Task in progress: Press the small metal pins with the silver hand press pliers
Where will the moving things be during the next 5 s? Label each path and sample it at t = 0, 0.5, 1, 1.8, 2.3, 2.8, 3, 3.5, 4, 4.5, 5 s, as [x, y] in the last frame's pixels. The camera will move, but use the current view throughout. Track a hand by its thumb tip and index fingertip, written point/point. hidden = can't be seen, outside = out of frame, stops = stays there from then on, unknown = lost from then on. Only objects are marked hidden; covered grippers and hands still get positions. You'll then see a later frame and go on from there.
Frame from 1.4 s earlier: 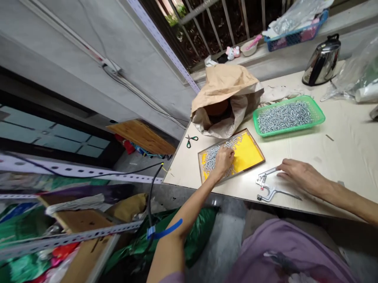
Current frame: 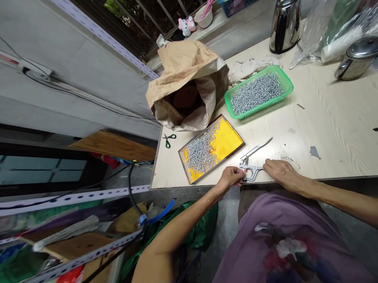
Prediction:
small metal pin: hidden hidden hidden hidden hidden hidden hidden hidden hidden [227, 155] [246, 172]
left hand: [246, 174]/[244, 176] [245, 177]/[244, 178] [245, 177]/[244, 179] [265, 170]/[265, 151] [268, 159]/[264, 160] [276, 173]/[278, 164] [280, 177]/[282, 167] [233, 172]/[238, 170] [212, 148]/[213, 151] [225, 152]/[225, 156] [248, 173]/[245, 176]
right hand: [272, 169]/[267, 173] [272, 170]/[265, 174] [267, 171]/[259, 148] [272, 169]/[265, 154] [270, 157]/[273, 160] [272, 153]/[270, 147] [265, 138]/[266, 141] [235, 171]/[236, 174] [243, 106]/[237, 98] [267, 168]/[266, 169] [269, 167]/[268, 173]

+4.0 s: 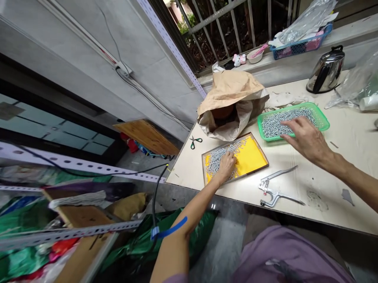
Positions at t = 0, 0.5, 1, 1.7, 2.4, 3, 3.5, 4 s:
silver hand press pliers: [274, 188] [274, 187] [276, 187] [277, 189] [277, 190] [278, 186] [281, 184] [277, 187]
small metal pin: hidden [249, 171] [265, 194] [263, 196] hidden hidden hidden hidden
left hand: [234, 161]/[234, 164] [248, 168]/[247, 172] [268, 196]/[263, 199] [263, 199]/[262, 202] [271, 196]/[268, 189] [290, 194]/[289, 187] [292, 194]/[295, 185] [308, 221]/[312, 214]
right hand: [282, 132]/[277, 125] [289, 197]/[287, 198] [292, 197]/[289, 202] [287, 201]/[284, 182] [288, 195]/[289, 185] [294, 190]/[293, 188] [295, 189]/[291, 176] [271, 184]/[267, 188]

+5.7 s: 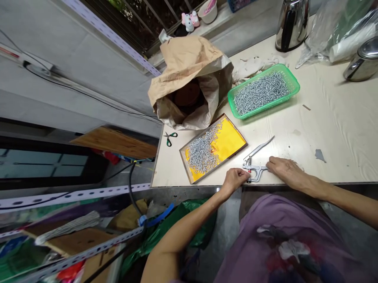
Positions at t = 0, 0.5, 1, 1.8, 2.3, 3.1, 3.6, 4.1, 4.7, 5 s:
left hand: [250, 174]/[247, 180] [251, 177]/[247, 182] [266, 174]/[264, 160] [270, 160]/[268, 159] [285, 175]/[287, 167] [214, 142]/[216, 143] [246, 167]/[245, 169] [250, 172]/[247, 175] [252, 177]/[247, 182] [252, 177]/[247, 181]
right hand: [274, 167]/[272, 173] [270, 171]/[261, 144] [273, 170]/[271, 157] [275, 155]/[274, 157] [267, 137]/[268, 141] [244, 99]/[238, 94] [266, 167]/[264, 163] [271, 170]/[269, 168] [269, 171]/[265, 162] [268, 172]/[259, 144]

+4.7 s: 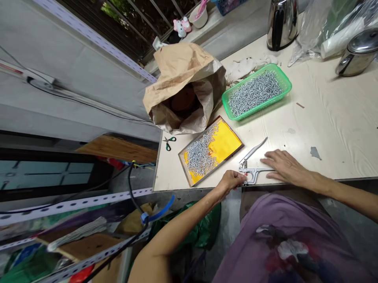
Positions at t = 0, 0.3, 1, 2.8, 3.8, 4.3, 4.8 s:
left hand: [250, 177]/[245, 182] [249, 178]/[245, 181] [267, 171]/[266, 154] [219, 154]/[221, 152] [244, 168]/[242, 171] [248, 173]/[245, 177] [248, 175]/[243, 181]
right hand: [266, 171]/[262, 161] [266, 172]/[255, 144] [271, 170]/[260, 152] [231, 159]/[231, 163] [269, 170]/[269, 174] [272, 171]/[270, 176] [275, 172]/[271, 178]

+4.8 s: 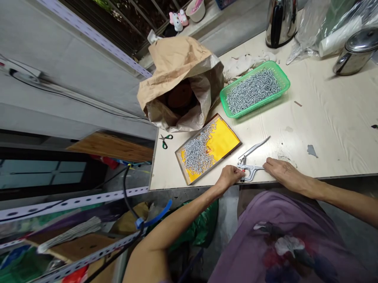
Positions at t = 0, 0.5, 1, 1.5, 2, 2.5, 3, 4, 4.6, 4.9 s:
silver hand press pliers: [252, 163] [251, 164] [251, 165] [253, 163] [254, 162] [253, 169] [262, 153] [260, 152] [256, 156] [255, 155]
left hand: [246, 173]/[240, 179] [247, 176]/[243, 179] [247, 174]/[243, 178] [260, 170]/[259, 154] [268, 168]/[269, 158] [269, 167]/[264, 171] [279, 152]/[276, 157] [255, 170]/[259, 175] [207, 137]/[210, 140] [208, 139]/[211, 141]
right hand: [272, 170]/[268, 176] [263, 172]/[258, 155] [262, 169]/[255, 150] [266, 168]/[254, 149] [272, 166]/[269, 161] [272, 164]/[271, 170] [282, 150]/[283, 155] [246, 160]/[252, 163] [234, 102]/[228, 96] [258, 146]/[256, 145]

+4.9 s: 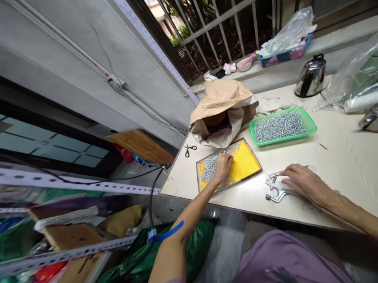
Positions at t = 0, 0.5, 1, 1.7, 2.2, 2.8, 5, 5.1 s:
small metal pin: hidden [269, 190] [269, 192] [269, 198] [268, 198] hidden hidden hidden
left hand: [231, 159]/[233, 161] [269, 190]/[268, 192] [269, 193]/[268, 197] [271, 199]/[268, 202] [269, 197]/[265, 200] [294, 197]/[297, 184] [247, 172]/[248, 170] [235, 166]/[238, 167]
right hand: [282, 178]/[279, 176] [301, 195]/[296, 200] [303, 195]/[297, 202] [292, 198]/[286, 170] [293, 195]/[289, 175] [300, 198]/[298, 185] [263, 141]/[260, 144] [268, 127]/[264, 125]

